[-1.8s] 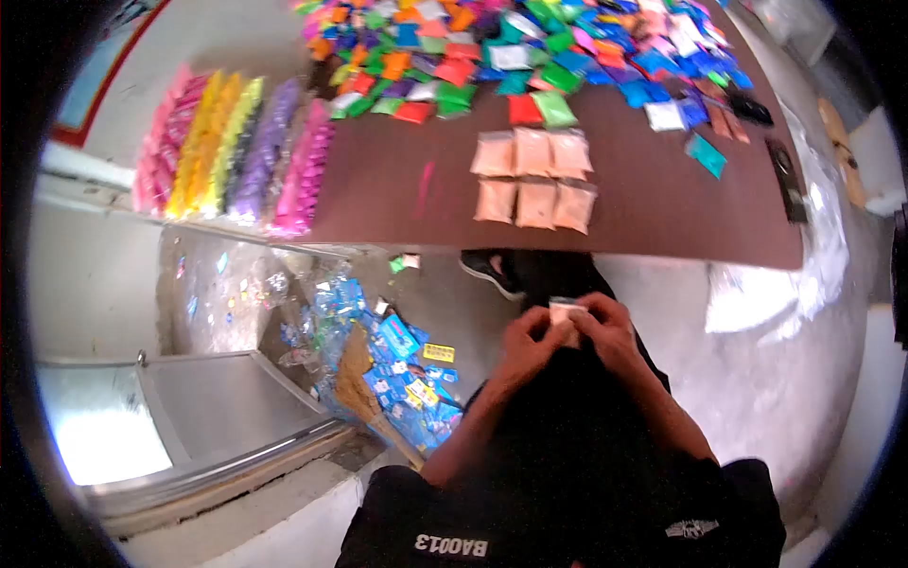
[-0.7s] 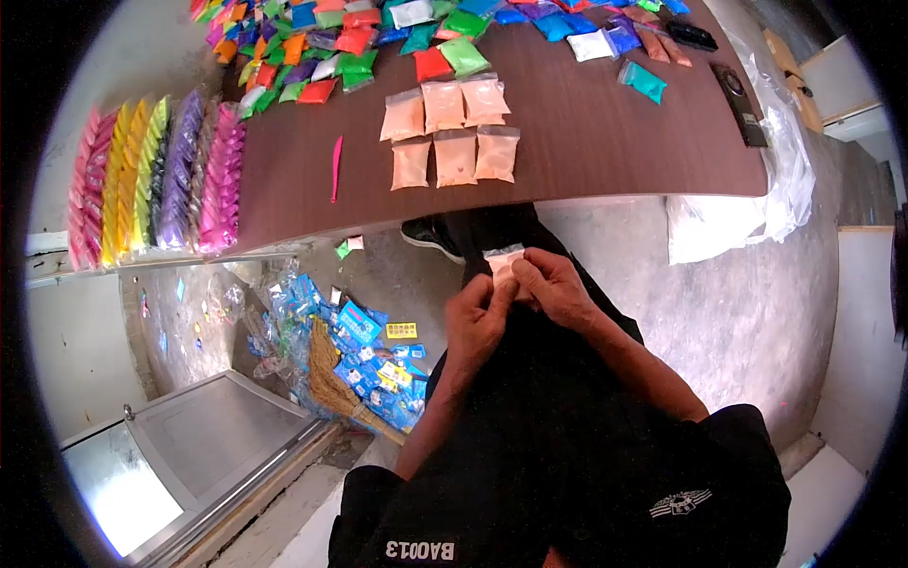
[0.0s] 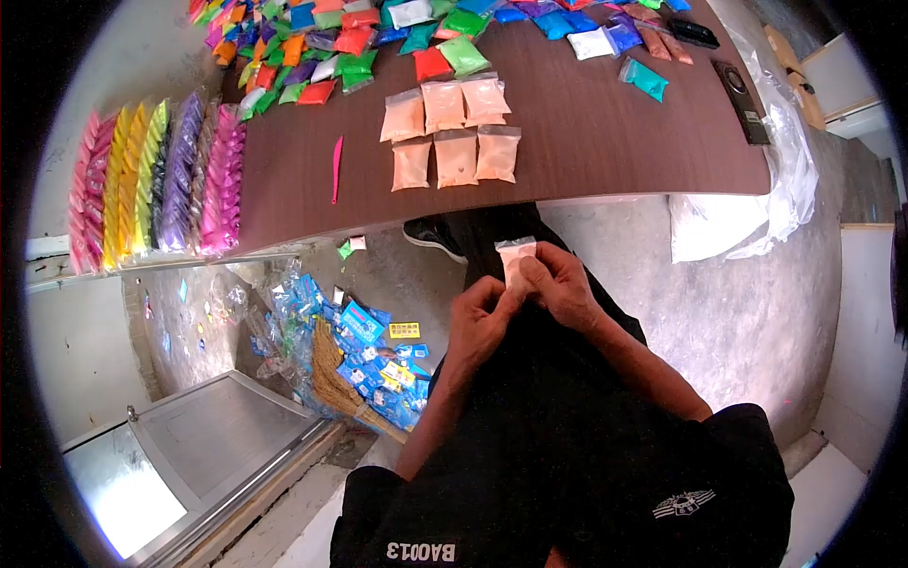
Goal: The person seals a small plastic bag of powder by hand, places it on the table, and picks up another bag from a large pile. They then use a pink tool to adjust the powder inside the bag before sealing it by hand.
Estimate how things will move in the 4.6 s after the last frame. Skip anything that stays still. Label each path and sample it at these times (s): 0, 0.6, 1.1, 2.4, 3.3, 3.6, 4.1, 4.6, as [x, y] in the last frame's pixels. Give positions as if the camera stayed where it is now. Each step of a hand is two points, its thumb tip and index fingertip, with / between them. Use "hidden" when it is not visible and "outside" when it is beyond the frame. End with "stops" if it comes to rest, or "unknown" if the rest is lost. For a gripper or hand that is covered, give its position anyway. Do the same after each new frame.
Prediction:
small bag of peach powder: [518, 264] [512, 268] [511, 281] [501, 283] stops
left hand: [516, 286]/[512, 301] [509, 280]/[505, 285] [500, 278]/[496, 293] [498, 278]/[496, 274] [492, 278]/[492, 275] [497, 278]/[497, 276] [498, 275]/[496, 275] [499, 282]/[494, 281]
right hand: [525, 261]/[515, 266] [520, 270]/[510, 270] [517, 268]/[508, 269] [509, 285]/[503, 275] [505, 293]/[501, 284] [508, 291]/[505, 283] [510, 287]/[506, 274] [512, 283]/[510, 274]

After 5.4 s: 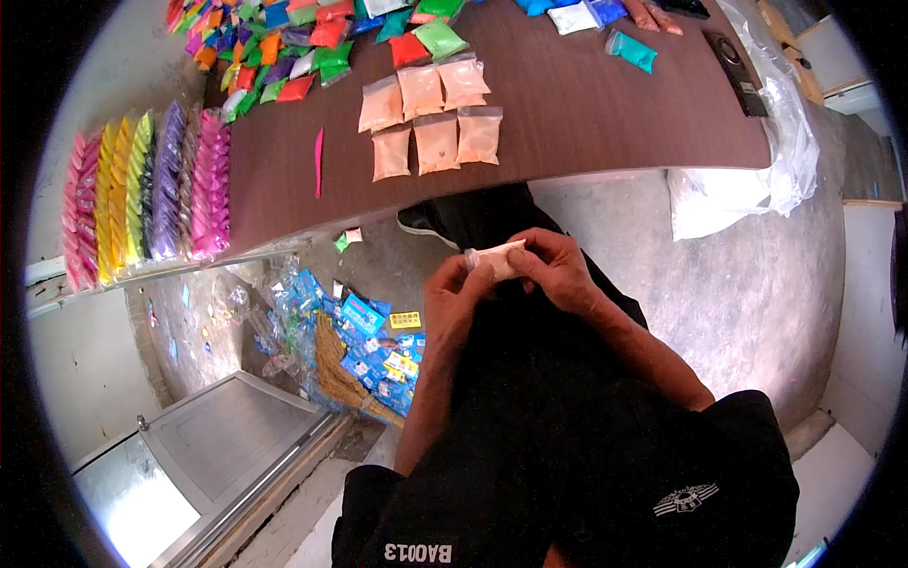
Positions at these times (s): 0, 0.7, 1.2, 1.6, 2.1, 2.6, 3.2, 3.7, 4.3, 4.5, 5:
small bag of peach powder: [497, 261] [502, 259] [509, 253] [525, 260] [519, 265] [514, 259] [504, 267] [503, 283] [500, 285] [496, 278] [495, 269]
left hand: [487, 265]/[488, 263] [489, 264]/[488, 263] [504, 274]/[499, 280] [518, 275]/[513, 273] [510, 275]/[510, 267] [504, 275]/[503, 268] [496, 282]/[497, 281] [492, 281]/[493, 274] [500, 284]/[498, 277] [495, 279]/[494, 273] [494, 279]/[492, 272]
right hand: [510, 258]/[502, 254] [512, 260]/[504, 252] [521, 266]/[514, 250] [533, 261]/[527, 248] [527, 253]/[516, 250] [519, 247]/[512, 245] [509, 259]/[504, 249] [507, 263]/[501, 262] [503, 270]/[499, 269] [507, 259]/[502, 260] [507, 258]/[499, 257]

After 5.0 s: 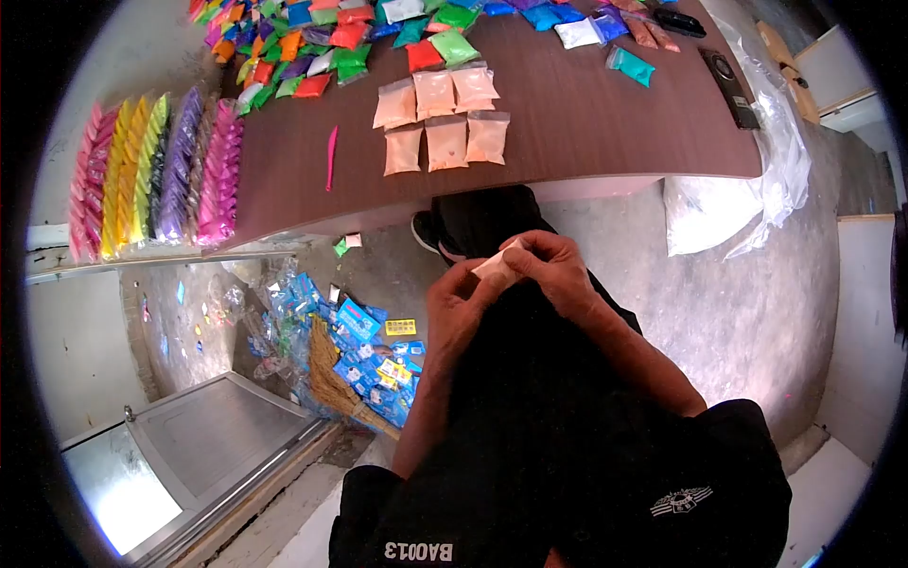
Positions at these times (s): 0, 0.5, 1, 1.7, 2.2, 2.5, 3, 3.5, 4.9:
small bag of peach powder: [498, 264] [493, 263] [490, 261] [493, 264] [493, 267] [498, 268] [496, 271] [499, 265] [471, 276]
left hand: [496, 273]/[494, 268] [490, 273]/[488, 268] [495, 270]/[493, 265] [490, 272]/[490, 269] [488, 269]/[489, 263] [490, 268]/[490, 262] [496, 269]/[496, 264] [488, 265]/[491, 258] [461, 269]/[463, 266]
right hand: [510, 253]/[502, 252] [509, 257]/[505, 245] [506, 255]/[502, 246] [505, 260]/[499, 254] [504, 264]/[499, 254] [503, 265]/[496, 256] [507, 262]/[501, 258] [506, 269]/[503, 254] [472, 272]/[469, 257]

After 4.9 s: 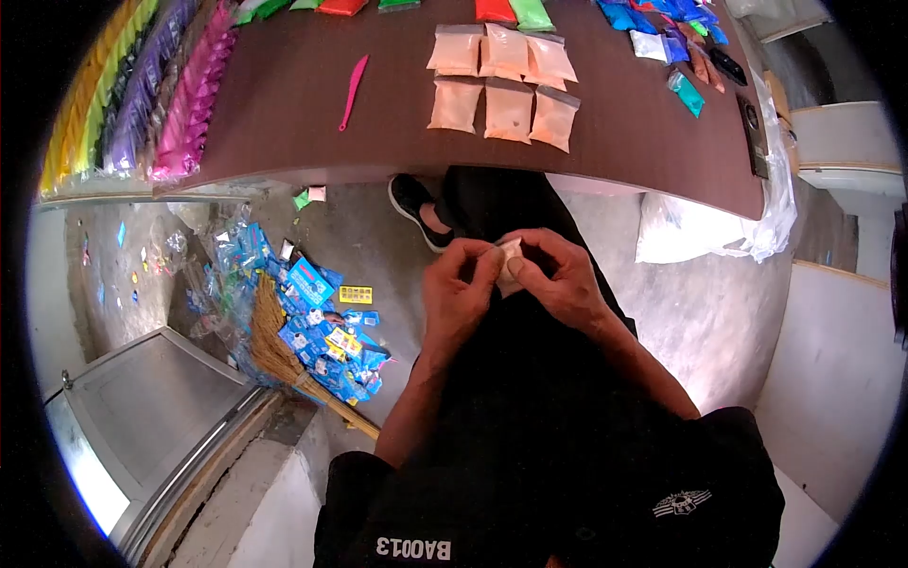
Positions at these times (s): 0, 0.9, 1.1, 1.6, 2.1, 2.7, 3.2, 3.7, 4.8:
small bag of peach powder: [508, 266] [525, 275] [525, 277] [537, 266] [541, 257] [542, 251] [552, 244] stops
left hand: [498, 255]/[496, 252] [509, 252]/[509, 247] [508, 253]/[507, 252] [526, 255]/[522, 255] [534, 249]/[526, 247] [544, 250]/[534, 245] [549, 243]/[541, 247] [545, 246]/[539, 253] [541, 241]/[534, 243]
right hand: [514, 262]/[508, 243] [526, 270]/[519, 254] [529, 277]/[521, 263] [545, 263]/[534, 251] [554, 260]/[542, 244] [563, 251]/[550, 241] [570, 242]/[554, 235] [567, 248]/[552, 237] [560, 252]/[545, 238]

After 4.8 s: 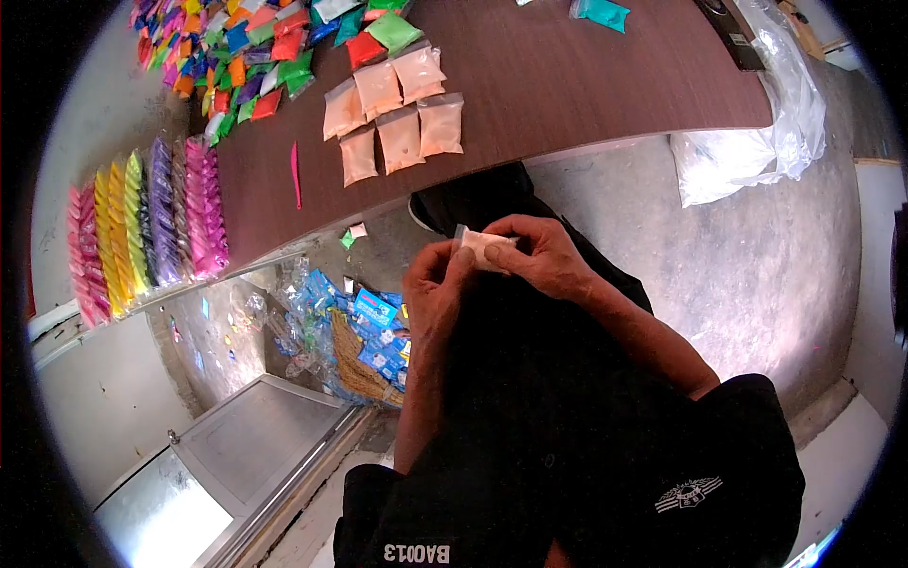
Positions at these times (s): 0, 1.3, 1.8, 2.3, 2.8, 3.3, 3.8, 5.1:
small bag of peach powder: [485, 250] [480, 262] [474, 257] [466, 256] [449, 259] [458, 255] [466, 247] [467, 264]
left hand: [464, 248]/[468, 248] [452, 249]/[462, 248] [464, 257]/[466, 251] [460, 262]/[459, 254] [450, 264]/[454, 253] [462, 268]/[464, 267] [472, 270]/[474, 263] [450, 257]/[457, 252]
right hand: [488, 251]/[481, 239] [482, 259]/[477, 249] [486, 248]/[477, 242] [474, 262]/[469, 247] [461, 260]/[458, 246] [467, 254]/[464, 242] [466, 252]/[466, 239] [474, 252]/[466, 246]

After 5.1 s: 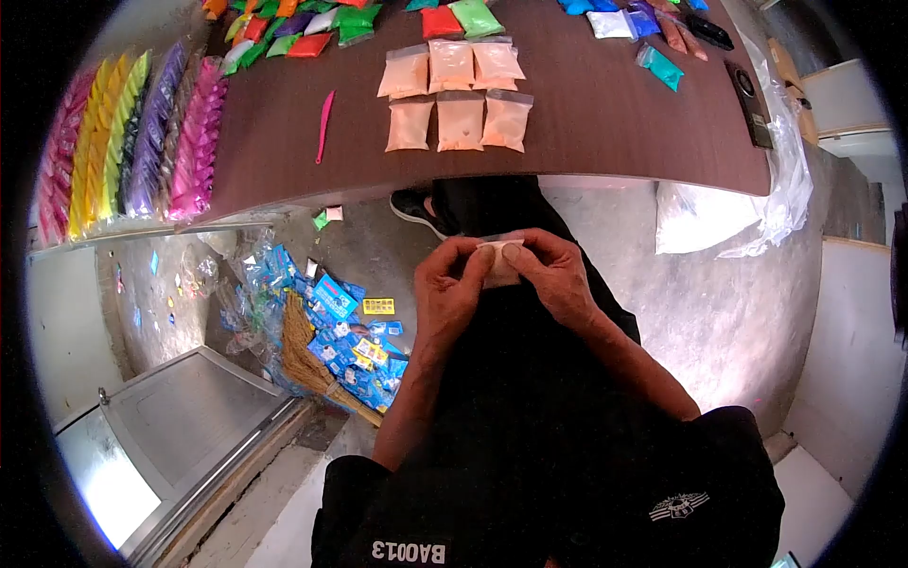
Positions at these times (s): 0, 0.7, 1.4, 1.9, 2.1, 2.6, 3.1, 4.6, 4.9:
small bag of peach powder: [499, 261] [513, 251] [507, 252] [512, 247] [500, 240] [536, 247] [522, 252] [575, 215] [650, 125]
left hand: [486, 250]/[489, 247] [502, 252]/[502, 249] [505, 260]/[503, 256] [514, 263]/[504, 257] [507, 255]/[493, 244] [523, 251]/[513, 235] [512, 244]/[512, 240] [508, 238]/[499, 221] [345, 148]/[332, 144]
right hand: [511, 251]/[500, 243] [523, 240]/[513, 234] [521, 245]/[512, 234] [527, 241]/[517, 229] [528, 246]/[530, 220] [542, 245]/[529, 230] [534, 240]/[524, 231] [585, 211]/[585, 185] [658, 125]/[664, 105]

